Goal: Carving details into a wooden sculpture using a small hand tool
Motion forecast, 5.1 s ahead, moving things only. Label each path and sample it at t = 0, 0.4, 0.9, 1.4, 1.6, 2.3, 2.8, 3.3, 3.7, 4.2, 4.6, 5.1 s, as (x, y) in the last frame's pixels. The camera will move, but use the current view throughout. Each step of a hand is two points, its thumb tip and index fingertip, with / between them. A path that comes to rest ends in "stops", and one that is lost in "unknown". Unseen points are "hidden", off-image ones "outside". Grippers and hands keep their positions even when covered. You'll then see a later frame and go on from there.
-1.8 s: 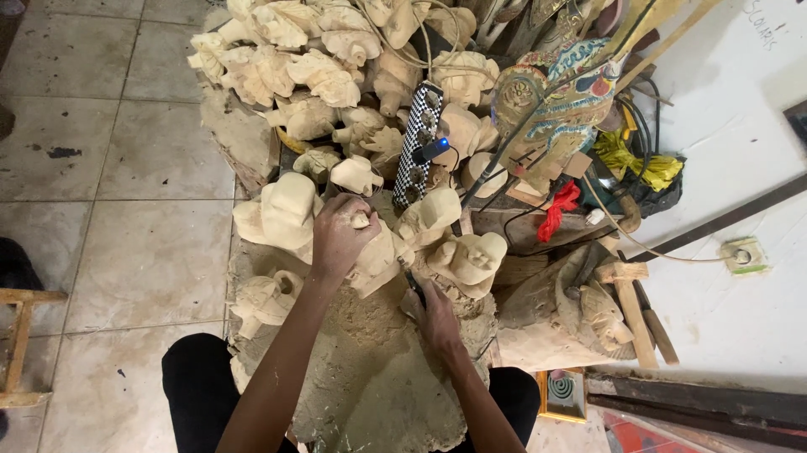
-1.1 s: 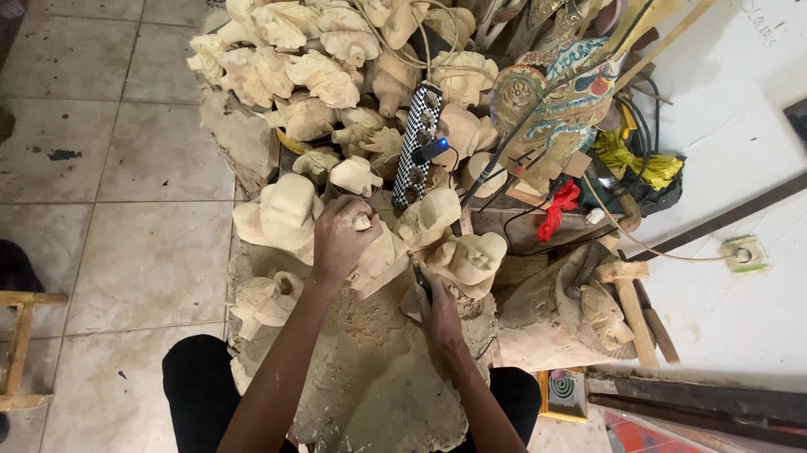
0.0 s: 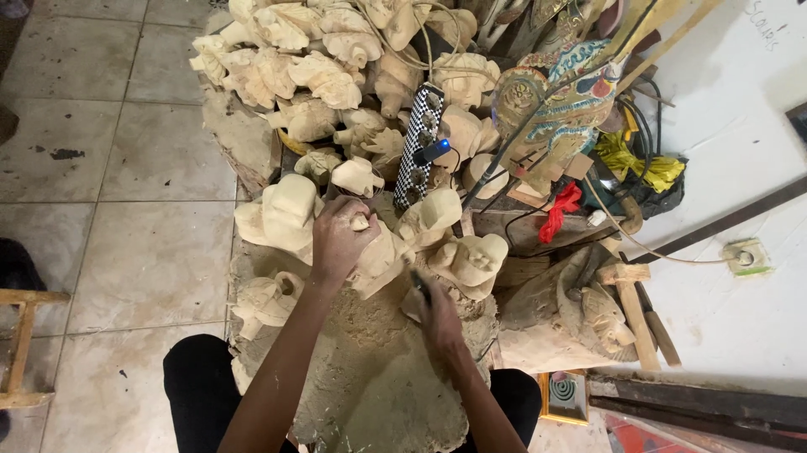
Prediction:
carved wooden puppet head: (375, 255) (376, 256) (374, 255) (374, 253) (374, 253) (374, 254) (382, 263) (377, 263) (376, 265) (386, 264) stops
black rotary carving tool: (421, 287) (422, 283) (412, 296) (406, 300) (403, 305) (413, 294) (429, 286) (423, 288) (416, 287) (426, 286) (416, 285) (416, 289)
left hand: (373, 217)/(365, 217) (373, 218)/(367, 218) (371, 216)/(365, 216) (368, 214)/(360, 215) (368, 212)/(360, 214) (366, 213)/(358, 215) (362, 231)/(355, 238) (349, 240)/(346, 238) (381, 287)/(369, 229) (402, 293)/(390, 234) (398, 287)/(391, 235) (397, 288)/(393, 235)
right hand: (408, 299)/(410, 279) (413, 291)/(417, 272) (396, 302)/(400, 289) (394, 305)/(393, 284) (392, 309)/(389, 289) (399, 299)/(402, 286) (421, 293)/(426, 274) (411, 299)/(416, 279) (408, 297)/(412, 281) (418, 286)/(420, 270) (410, 288)/(412, 277) (411, 291)/(410, 277)

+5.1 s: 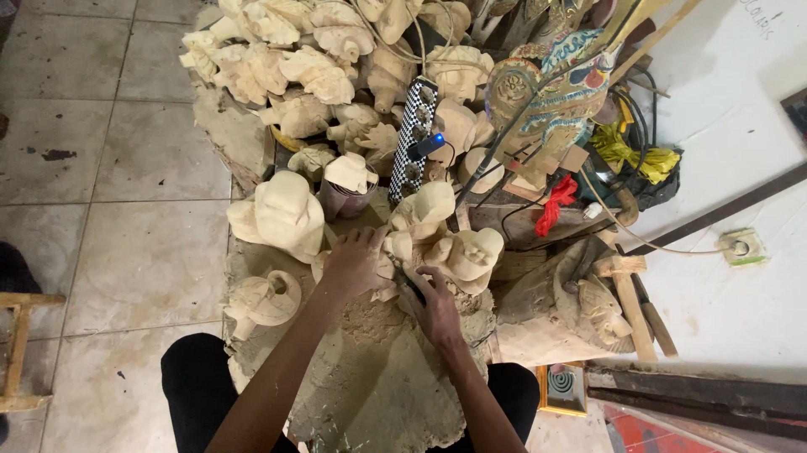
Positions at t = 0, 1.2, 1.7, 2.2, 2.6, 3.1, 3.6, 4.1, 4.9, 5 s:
black rotary carving tool: (411, 286) (414, 286) (415, 284) (415, 285) (411, 277) (418, 285) (417, 296) (419, 306) (414, 311) (414, 314)
right hand: (406, 287)/(405, 273) (407, 289)/(408, 273) (407, 290)/(408, 272) (409, 288)/(407, 272) (404, 284)/(400, 269) (410, 291)/(410, 278) (412, 302)/(411, 286) (411, 313)/(409, 298) (406, 315)/(406, 294) (404, 317)/(402, 294)

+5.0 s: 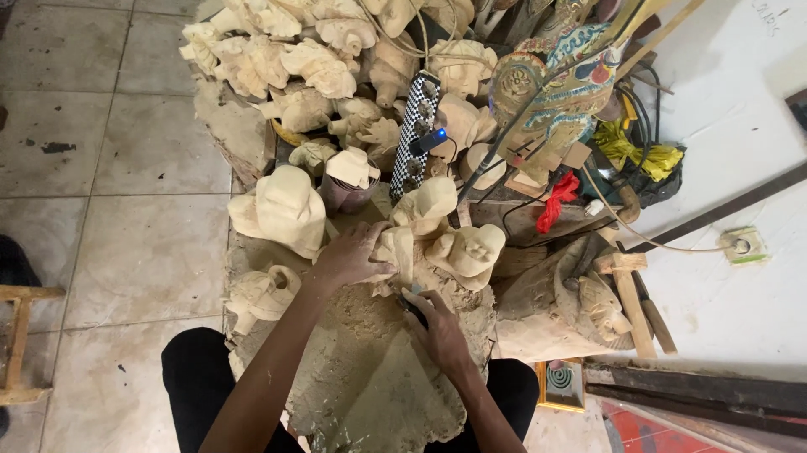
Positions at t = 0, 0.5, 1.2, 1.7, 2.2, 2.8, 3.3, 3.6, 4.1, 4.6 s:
carved wooden puppet head: (388, 254) (388, 254) (369, 260) (365, 249) stops
black rotary carving tool: (415, 311) (414, 311) (420, 300) (406, 292) (403, 294) (402, 295) (404, 295) (401, 292) stops
left hand: (394, 271)/(386, 224) (389, 271)/(381, 220) (353, 293)/(345, 244) (359, 276)/(347, 234) (357, 244)/(355, 239) stops
right hand: (405, 313)/(403, 290) (408, 320)/(402, 291) (414, 306)/(414, 287) (399, 298)/(395, 280) (400, 298)/(396, 285) (400, 299)/(396, 288) (401, 295)/(396, 284) (395, 296)/(395, 283) (397, 293)/(395, 286) (401, 290)/(398, 281)

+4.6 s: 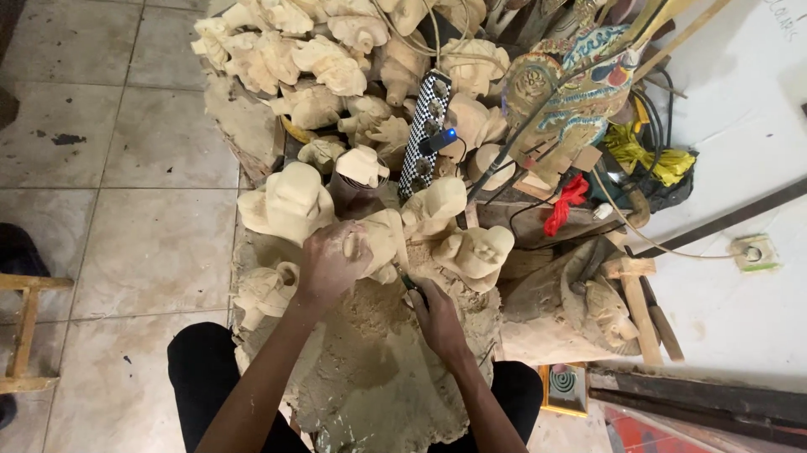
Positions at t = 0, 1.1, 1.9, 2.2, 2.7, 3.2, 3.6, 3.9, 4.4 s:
left hand: (363, 242)/(362, 232) (363, 245)/(363, 235) (366, 245)/(364, 235) (361, 244)/(360, 234) (363, 242)/(363, 232) (389, 265)/(375, 218) (393, 250)/(380, 226) (398, 243)/(387, 229) (396, 236)/(381, 225)

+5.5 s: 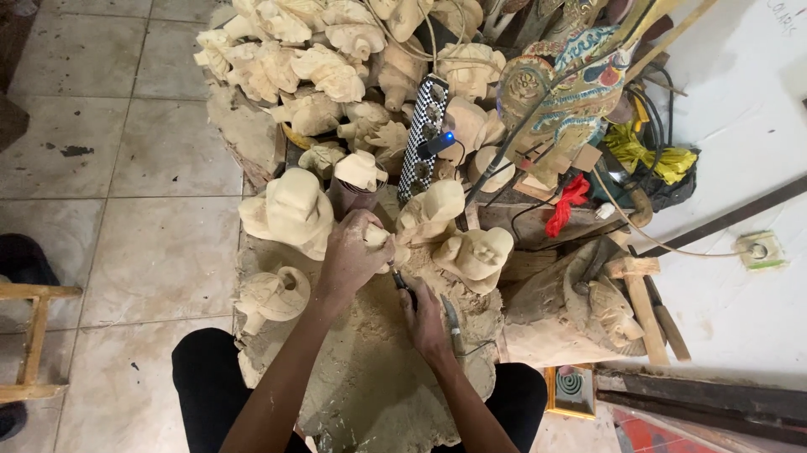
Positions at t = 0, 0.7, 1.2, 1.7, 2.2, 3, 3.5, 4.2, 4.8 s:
black rotary carving tool: (402, 284) (401, 282) (405, 279) (408, 270) (410, 269) (408, 276) (409, 268) stops
left hand: (394, 236)/(378, 226) (381, 235)/(368, 224) (384, 233)/(369, 225) (384, 225)/(374, 227) stops
right hand: (404, 286)/(398, 281) (402, 289)/(400, 277) (403, 283)/(402, 272) (407, 271)/(404, 264) (406, 273)/(404, 269) (404, 282)/(404, 276) (407, 271)/(406, 270) (408, 266)/(407, 265) (406, 271)/(405, 274)

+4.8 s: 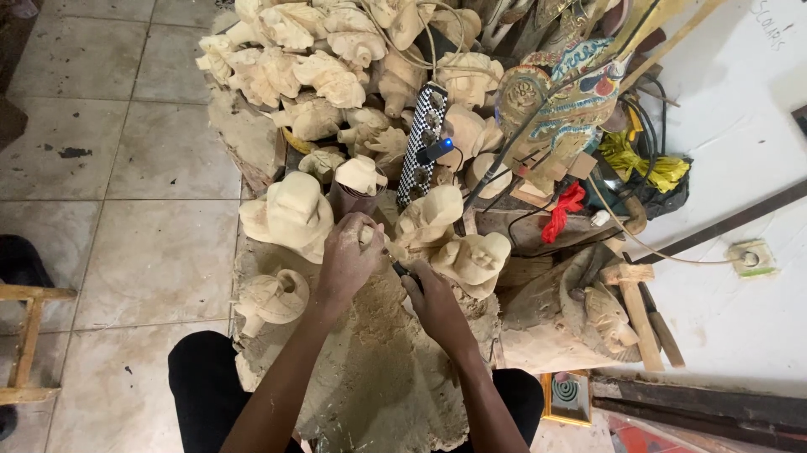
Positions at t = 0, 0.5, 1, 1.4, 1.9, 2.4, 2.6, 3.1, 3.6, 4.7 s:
right hand: (405, 275)/(404, 278) (403, 277)/(401, 278) (401, 284)/(398, 272) (402, 283)/(400, 270) (403, 270)/(400, 258) stops

